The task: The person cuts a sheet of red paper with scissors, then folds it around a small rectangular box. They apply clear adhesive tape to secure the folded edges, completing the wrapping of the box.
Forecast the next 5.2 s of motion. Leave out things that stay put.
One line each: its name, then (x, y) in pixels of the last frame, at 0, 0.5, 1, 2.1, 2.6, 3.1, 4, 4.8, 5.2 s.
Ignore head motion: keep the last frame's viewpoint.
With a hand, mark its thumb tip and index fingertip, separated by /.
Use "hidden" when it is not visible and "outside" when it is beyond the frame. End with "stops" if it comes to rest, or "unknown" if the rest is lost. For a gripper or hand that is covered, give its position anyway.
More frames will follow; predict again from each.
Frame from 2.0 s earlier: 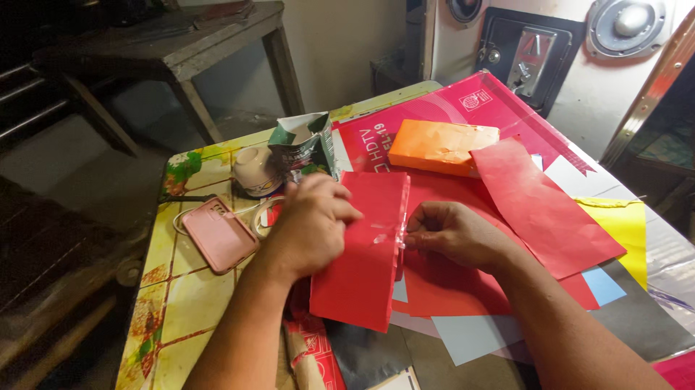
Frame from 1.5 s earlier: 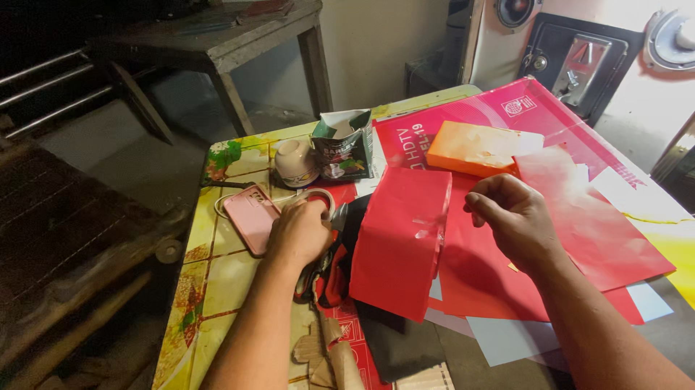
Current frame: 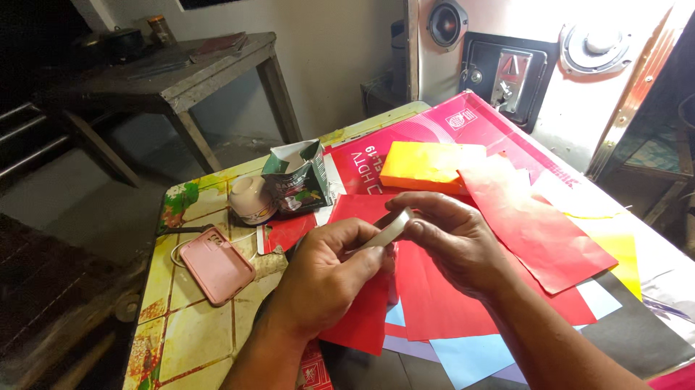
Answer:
roll of clear tape: (384, 233) (381, 240) (379, 239) (383, 237) (383, 236) (385, 237) (383, 235) (383, 234) (370, 222)
left hand: (381, 252)/(393, 254) (372, 258)/(393, 258) (370, 256)/(386, 267) (372, 253)/(391, 262) (373, 254)/(389, 268) (374, 253)/(395, 258) (376, 254)/(388, 262) (376, 255)/(390, 261) (387, 242)/(389, 247)
right hand: (412, 222)/(396, 204) (403, 242)/(390, 214) (398, 241)/(387, 213) (400, 242)/(389, 213) (400, 244)/(390, 214) (401, 245)/(388, 212) (397, 245)/(386, 213) stops

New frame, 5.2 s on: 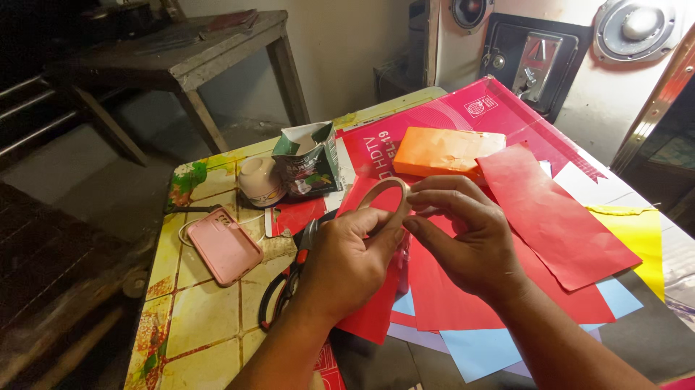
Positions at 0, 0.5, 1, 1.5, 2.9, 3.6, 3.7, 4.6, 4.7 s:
roll of clear tape: (383, 206) (380, 203) (384, 211) (378, 206) (378, 217) stops
red and black scissors: (293, 273) (293, 273) (293, 273) (293, 273) (293, 273) (299, 282) (300, 281) (281, 259) (293, 286)
left hand: (401, 227)/(403, 232) (405, 227)/(393, 242) (406, 230)/(401, 232) (398, 224)/(395, 226) (363, 238)/(358, 234) (299, 287)/(289, 276) (295, 291)/(289, 275) (283, 232)/(304, 211) (287, 236)/(326, 222)
right hand: (410, 226)/(411, 200) (413, 220)/(414, 208) (423, 212)/(425, 207) (416, 217)/(418, 196) (478, 204)/(473, 206) (478, 210)/(473, 213) stops

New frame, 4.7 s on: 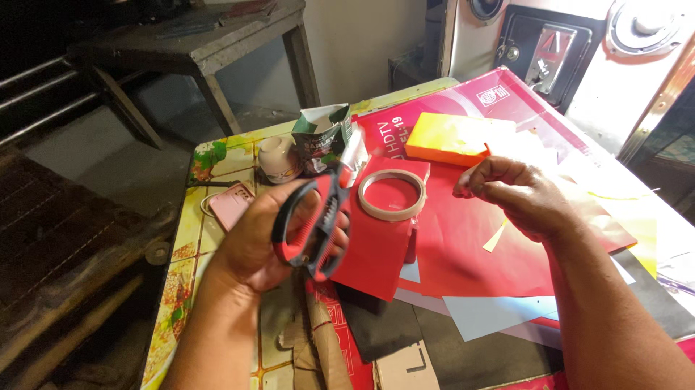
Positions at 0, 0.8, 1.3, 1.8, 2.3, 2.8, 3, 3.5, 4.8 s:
roll of clear tape: (391, 194) (391, 194) (391, 194) (391, 194) (352, 182) (331, 214) (331, 214) hidden hidden
red and black scissors: (323, 211) (394, 259) (400, 255) (401, 252) (353, 224) (303, 214) (316, 222) (321, 242) hidden
strip of clear tape: hidden hidden hidden hidden (443, 189) (435, 187) (431, 185) (424, 173) (417, 181)
left hand: (309, 192)/(341, 187) (382, 232)/(404, 256) (404, 238)/(408, 256) (406, 241)/(410, 254) (363, 217)/(363, 227) (306, 201)/(312, 215) (321, 230)/(314, 237) (334, 201)/(329, 208) (350, 197)/(343, 186)
right hand: (477, 188)/(474, 191) (477, 188)/(474, 191) (473, 197)/(475, 202) (474, 196)/(479, 202) (480, 182)/(474, 182) (472, 185)/(457, 181) (467, 187)/(450, 184) (463, 182)/(445, 172) (454, 193)/(437, 178)

